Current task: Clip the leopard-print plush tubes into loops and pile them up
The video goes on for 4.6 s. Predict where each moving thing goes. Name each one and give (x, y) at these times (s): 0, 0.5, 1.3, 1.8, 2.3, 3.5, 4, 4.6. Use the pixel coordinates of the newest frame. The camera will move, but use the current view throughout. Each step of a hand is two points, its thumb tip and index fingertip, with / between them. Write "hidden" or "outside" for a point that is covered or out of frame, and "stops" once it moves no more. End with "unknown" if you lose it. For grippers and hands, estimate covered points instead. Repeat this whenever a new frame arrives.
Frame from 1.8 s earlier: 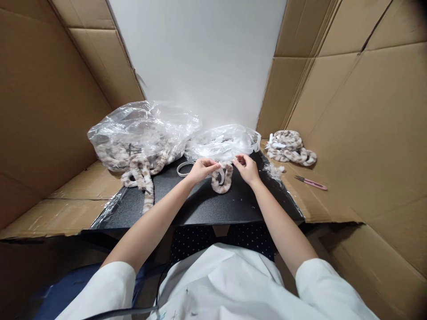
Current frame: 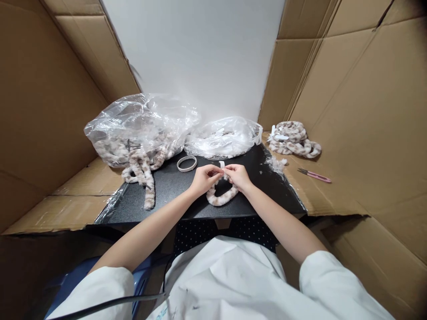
left hand: (225, 174)/(223, 175) (223, 181)/(226, 180) (222, 177)/(220, 177) (222, 175)/(215, 175) (218, 175)/(220, 176) (220, 176)/(222, 173) (220, 179)/(227, 178) (226, 184)/(225, 185)
right hand: (221, 169)/(223, 170) (223, 172)/(224, 172) (222, 172)/(221, 174) (221, 172)/(220, 174) (220, 175)/(218, 178) (226, 166)/(223, 167) (224, 173)/(230, 167) (225, 178)/(229, 169)

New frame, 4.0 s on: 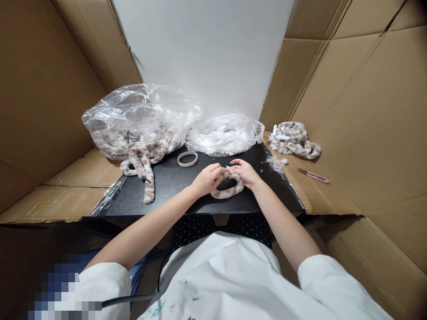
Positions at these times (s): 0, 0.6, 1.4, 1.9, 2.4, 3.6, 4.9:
leopard-print plush tube with white clip: (227, 187) (226, 191) (224, 188) (224, 191) (225, 192) (225, 189) (226, 174)
left hand: (221, 175)/(228, 175) (227, 181)/(226, 181) (224, 174)/(220, 175) (224, 177)/(225, 175) (225, 178)/(225, 177) (225, 173)/(224, 176) (217, 163)/(218, 173)
right hand: (226, 170)/(231, 164) (226, 174)/(230, 166) (222, 173)/(229, 164) (225, 175)/(227, 170) (227, 178)/(227, 170) (222, 179)/(226, 165) (235, 164)/(237, 163)

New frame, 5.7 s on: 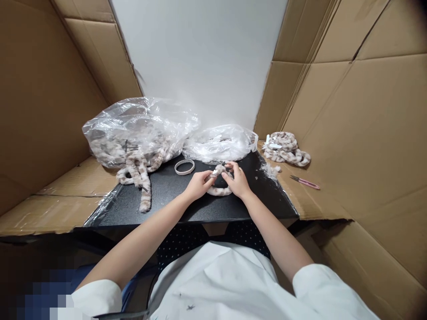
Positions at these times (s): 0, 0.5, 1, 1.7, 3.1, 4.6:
leopard-print plush tube with white clip: (219, 182) (221, 188) (221, 192) (220, 194) (220, 197) (217, 195)
right hand: (224, 174)/(225, 164) (222, 177)/(218, 172) (221, 177)/(220, 171) (218, 180)/(220, 184) (223, 179)/(221, 180) (219, 178)/(222, 181)

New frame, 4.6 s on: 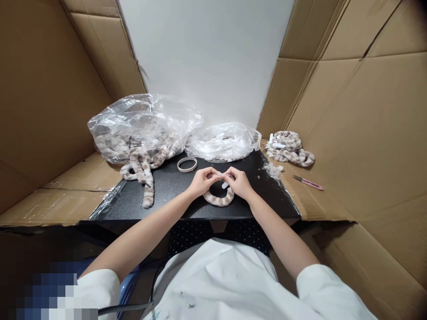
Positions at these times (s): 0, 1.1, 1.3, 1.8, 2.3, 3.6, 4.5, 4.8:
leopard-print plush tube with white clip: (219, 193) (218, 195) (218, 191) (217, 191) (213, 192) (218, 182) (281, 127) (283, 138)
left hand: (223, 177)/(219, 177) (222, 177)/(219, 172) (222, 176)/(217, 169) (222, 177)/(218, 182) (220, 176)/(209, 186) (216, 164)/(217, 182) (217, 170)/(216, 174) (221, 176)/(217, 177)
right hand: (222, 176)/(225, 179) (220, 176)/(225, 185) (221, 177)/(226, 184) (220, 180)/(221, 184) (217, 181)/(218, 185) (223, 175)/(224, 167) (289, 123)/(292, 120) (291, 139)/(294, 135)

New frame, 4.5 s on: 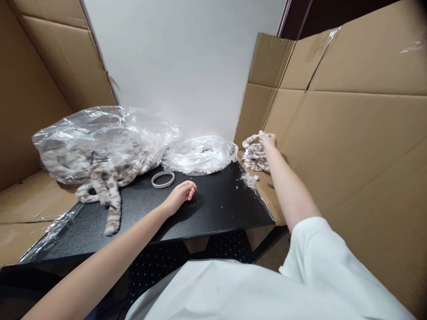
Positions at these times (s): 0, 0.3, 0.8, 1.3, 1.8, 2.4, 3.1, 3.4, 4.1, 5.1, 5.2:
leopard-print plush tube with white clip: (254, 141) (256, 151) stops
leopard-print plush tube: (112, 193) (112, 193) (104, 198) (116, 187) (189, 182) (161, 180) (216, 174) (215, 175) (178, 189) (180, 192) (181, 193)
left hand: (195, 184)/(194, 188) (199, 190)/(196, 192) (132, 184)/(116, 184) (125, 171)/(111, 180) (174, 146)/(163, 159) (124, 146)/(121, 161) (186, 190)/(180, 199) (161, 190)/(156, 201) (198, 173)/(197, 183) (202, 179)/(201, 187) (201, 178)/(201, 186)
right hand: (260, 138)/(262, 135) (263, 151)/(265, 148) (210, 172)/(208, 166) (195, 182)/(193, 176) (173, 166)/(174, 154) (187, 203)/(188, 207) (235, 166)/(242, 173) (245, 167)/(250, 173) (201, 171)/(203, 170) (198, 182)/(200, 183) (198, 183)/(200, 182)

